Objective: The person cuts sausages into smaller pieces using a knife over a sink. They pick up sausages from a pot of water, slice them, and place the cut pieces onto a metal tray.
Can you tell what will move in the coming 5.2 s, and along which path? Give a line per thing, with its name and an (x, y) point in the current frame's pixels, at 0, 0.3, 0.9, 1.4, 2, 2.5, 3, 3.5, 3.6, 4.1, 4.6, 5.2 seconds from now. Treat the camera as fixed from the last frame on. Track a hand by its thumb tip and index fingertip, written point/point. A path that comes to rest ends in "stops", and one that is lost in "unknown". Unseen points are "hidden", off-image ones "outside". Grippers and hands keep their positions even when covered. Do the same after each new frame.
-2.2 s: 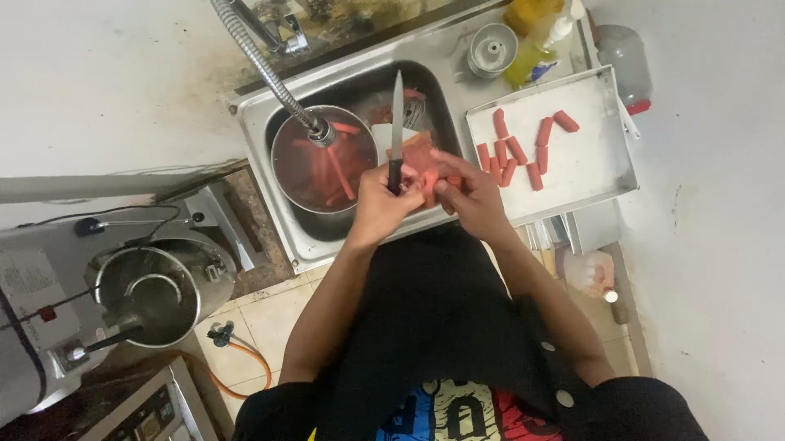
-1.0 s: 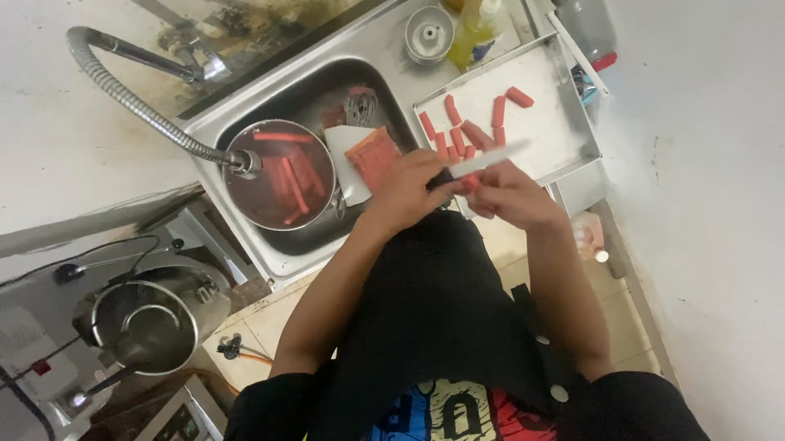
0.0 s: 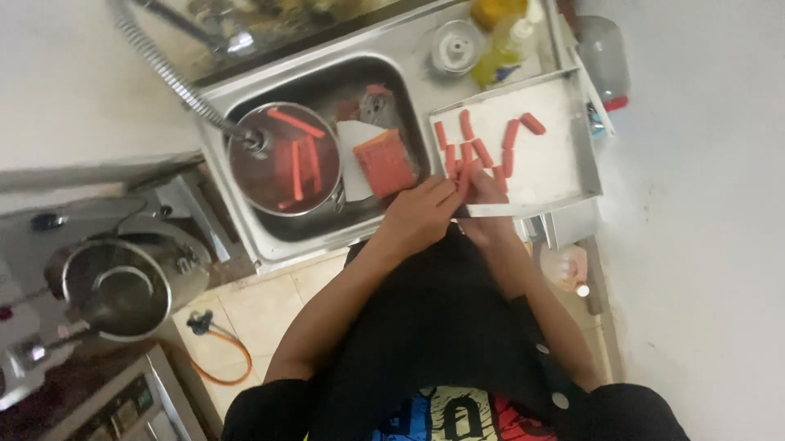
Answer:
black-handled knife: (488, 211) (456, 218) (219, 240) (282, 204) (300, 193) (301, 191) (301, 186) (305, 182) (305, 180) (319, 183) (386, 152) (446, 138)
short red sausage piece: (465, 181) (486, 160) hidden hidden hidden hidden hidden hidden hidden hidden hidden hidden
red sausage: hidden hidden hidden (289, 173) (293, 176) (293, 176) (299, 169) (299, 174) (296, 173) (319, 176) (400, 189) (462, 168)
left hand: (452, 204)/(456, 201) (433, 236)/(432, 218) (241, 257)/(225, 252) (284, 226)/(278, 211) (296, 222)/(293, 205) (298, 221)/(295, 204) (299, 216)/(296, 201) (306, 207)/(300, 188) (305, 205)/(300, 186) (318, 205)/(307, 183) (402, 194)/(394, 192) (470, 172)/(457, 162)
right hand: (476, 166)/(460, 168) (477, 161)/(483, 151) (263, 185)/(279, 164) (305, 179)/(298, 173) (299, 175)/(312, 191) (299, 162)/(310, 186) (304, 166)/(321, 181) (307, 170)/(320, 185) (306, 170)/(318, 183) (326, 175)/(341, 199) (410, 194)/(397, 199) (466, 177)/(475, 163)

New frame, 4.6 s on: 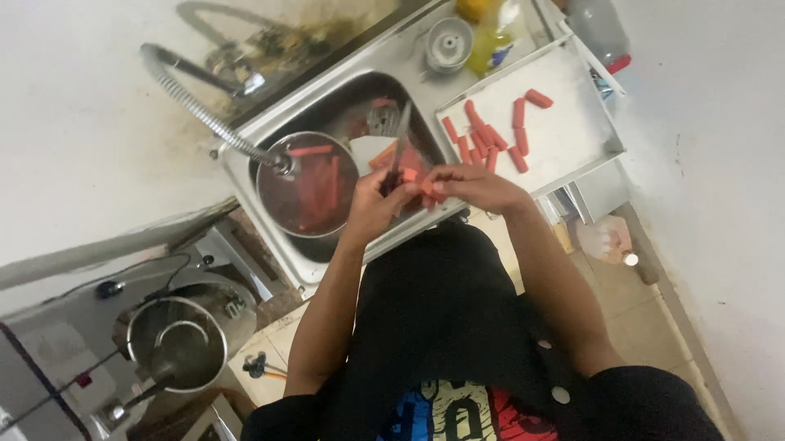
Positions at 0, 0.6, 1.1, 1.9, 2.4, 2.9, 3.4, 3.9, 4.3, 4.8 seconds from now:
black-handled knife: (399, 149) (453, 126) (422, 150) (438, 173) (525, 175) (533, 200) (513, 180) (532, 193) (525, 198) (489, 181)
red sausage: (420, 183) (475, 151) (461, 179) (472, 195) (545, 190) (522, 190) (527, 188) (513, 190) (515, 188) (509, 197)
left hand: (422, 186)/(414, 187) (484, 153)/(469, 146) (449, 186)/(448, 189) (468, 204)/(466, 204) (533, 192)/(529, 167) (515, 196)/(515, 189) (509, 195)/(509, 181) (515, 210)/(520, 206) (509, 217)/(515, 212) (501, 178)/(504, 191)
right hand: (430, 184)/(418, 193) (481, 159)/(486, 144) (459, 186)/(465, 171) (508, 147)/(508, 156) (536, 181)/(524, 141) (523, 175)/(509, 189) (529, 170)/(530, 189) (517, 178)/(506, 186) (522, 173)/(516, 186) (519, 179)/(503, 195)

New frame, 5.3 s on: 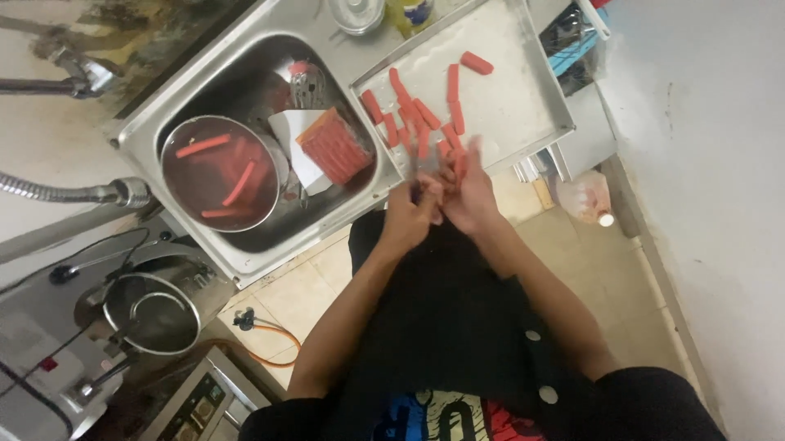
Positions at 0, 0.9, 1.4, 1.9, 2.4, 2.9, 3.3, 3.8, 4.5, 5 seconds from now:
black-handled knife: (421, 172) (403, 176) (403, 189) (328, 194) (297, 199) (301, 202) (304, 196) (294, 205) (294, 201) (297, 196)
short red sausage piece: (476, 62) (476, 62) (476, 62) (476, 62) (476, 62) (476, 62) (495, 58) stops
short red sausage piece: (453, 82) (453, 82) (453, 82) (453, 82) (453, 82) (453, 82) (475, 61) (484, 69) stops
short red sausage piece: (451, 137) (451, 137) (451, 137) (451, 137) (462, 134) hidden hidden hidden (497, 110) (497, 110)
short red sausage piece: (427, 114) (427, 114) (427, 114) (427, 114) (427, 114) (427, 114) (427, 114) (439, 92) (458, 77) (458, 77)
red sausage: (459, 172) (436, 195) (438, 184) (444, 151) hidden hidden hidden hidden hidden hidden
left hand: (440, 182)/(440, 199) (424, 182)/(429, 191) (411, 192)/(418, 201) (349, 199)/(356, 209) (328, 212)/(332, 218) (330, 214)/(336, 220) (335, 211)/(338, 216) (327, 216)/(331, 219) (329, 208)/(331, 213) (330, 201)/(332, 209)
right hand: (480, 137)/(451, 166) (452, 174)/(430, 190) (441, 176)/(441, 185) (432, 155)/(442, 143) (466, 160)/(476, 143) (491, 112)/(501, 90) (480, 79)/(476, 55) (441, 99)/(434, 87) (423, 155)/(435, 112) (400, 135)/(419, 107)

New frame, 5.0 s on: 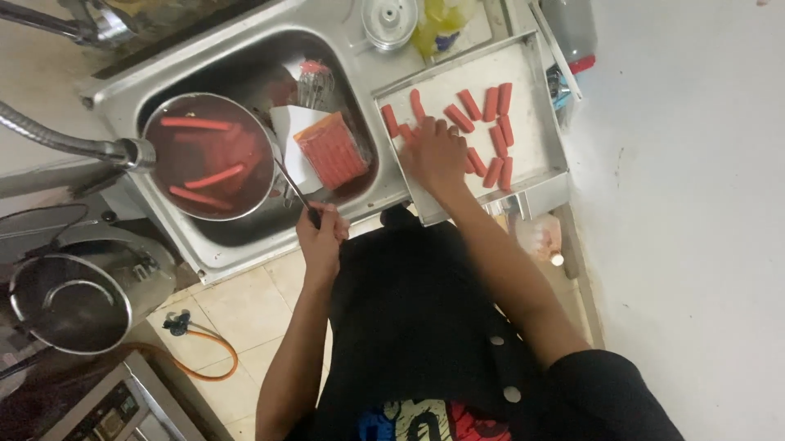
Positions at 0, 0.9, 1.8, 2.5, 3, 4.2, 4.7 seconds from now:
black-handled knife: (298, 194) (189, 258) (170, 213) (205, 205) (201, 202) (219, 198) (203, 204)
red sausage: hidden (204, 183) (179, 194) (175, 203) (175, 196) (179, 209) (198, 218)
left hand: (331, 204)/(333, 212) (224, 261)/(216, 260) (191, 246)/(188, 243) (200, 236)/(199, 218) (198, 238)/(197, 221) (220, 235)/(216, 225) (204, 223)/(201, 210)
right hand: (406, 150)/(427, 127) (223, 197)/(201, 171) (192, 210)/(192, 189) (176, 201)/(171, 207) (189, 198)/(185, 204) (191, 209)/(196, 228) (205, 213)/(216, 232)

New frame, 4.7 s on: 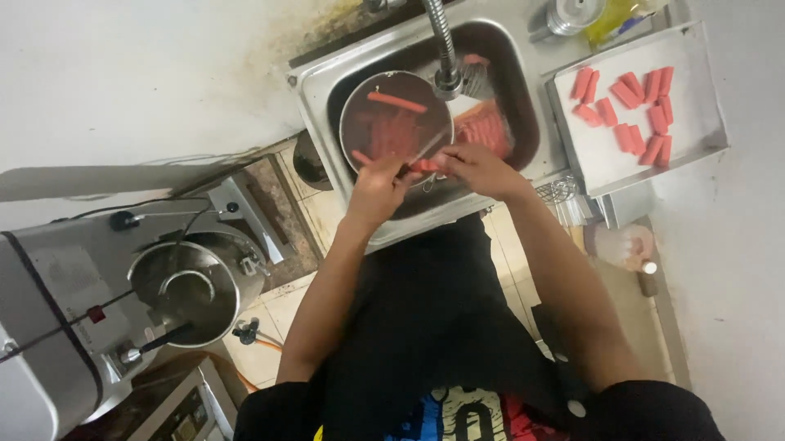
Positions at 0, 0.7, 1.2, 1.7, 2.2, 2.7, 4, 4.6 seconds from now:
black-handled knife: (420, 154) (428, 137) (434, 135) (437, 140) (457, 135) (532, 160) (551, 128) (542, 118)
red sausage: (421, 164) (436, 167) (453, 163) (469, 165) (482, 164) (532, 150) (552, 148) (563, 132)
short red sausage piece: hidden hidden hidden hidden (514, 152) (624, 134) (634, 128) (634, 128)
left hand: (419, 171)/(414, 161) (441, 164)/(437, 176) (452, 164)/(449, 168) (471, 173)/(470, 176) (491, 168)/(487, 170) (558, 173)/(554, 147) (557, 129)/(565, 133) (572, 118)/(566, 113)
right hand: (440, 155)/(444, 174) (446, 166)/(436, 155) (452, 172)/(460, 159) (478, 173)/(474, 149) (528, 139)/(528, 126) (618, 129)/(620, 91) (558, 113)/(560, 129) (591, 104)/(563, 108)

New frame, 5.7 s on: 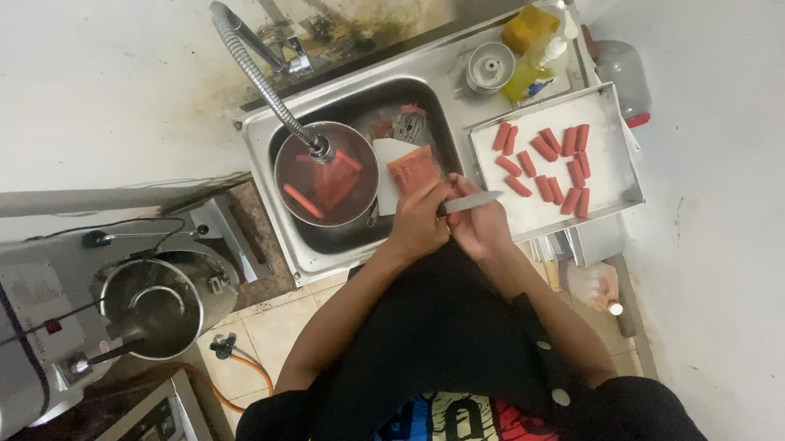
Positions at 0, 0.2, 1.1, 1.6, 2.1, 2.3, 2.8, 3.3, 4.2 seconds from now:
black-handled knife: (465, 203) (460, 207) (387, 189) (317, 210) (321, 203) (332, 196) (334, 197) (337, 195) (344, 196)
red sausage: (454, 203) (456, 203) (524, 176) (514, 183) stops
red sausage: hidden hidden hidden (350, 164) (332, 174) (331, 182) stops
left hand: (448, 205)/(455, 199) (444, 212)/(457, 206) (401, 211)/(400, 212) (331, 238)/(323, 235) (319, 222)/(319, 217) (329, 221)/(327, 216) (328, 226)/(328, 225) (333, 224)/(333, 226) (340, 218)/(339, 218)
right hand: (463, 177)/(452, 179) (468, 171)/(463, 163) (522, 158)/(523, 160) (361, 173)/(369, 162) (337, 174)/(332, 172) (337, 178)/(333, 186) (333, 188)/(328, 190) (337, 191)/(334, 189) (340, 188)/(336, 198)

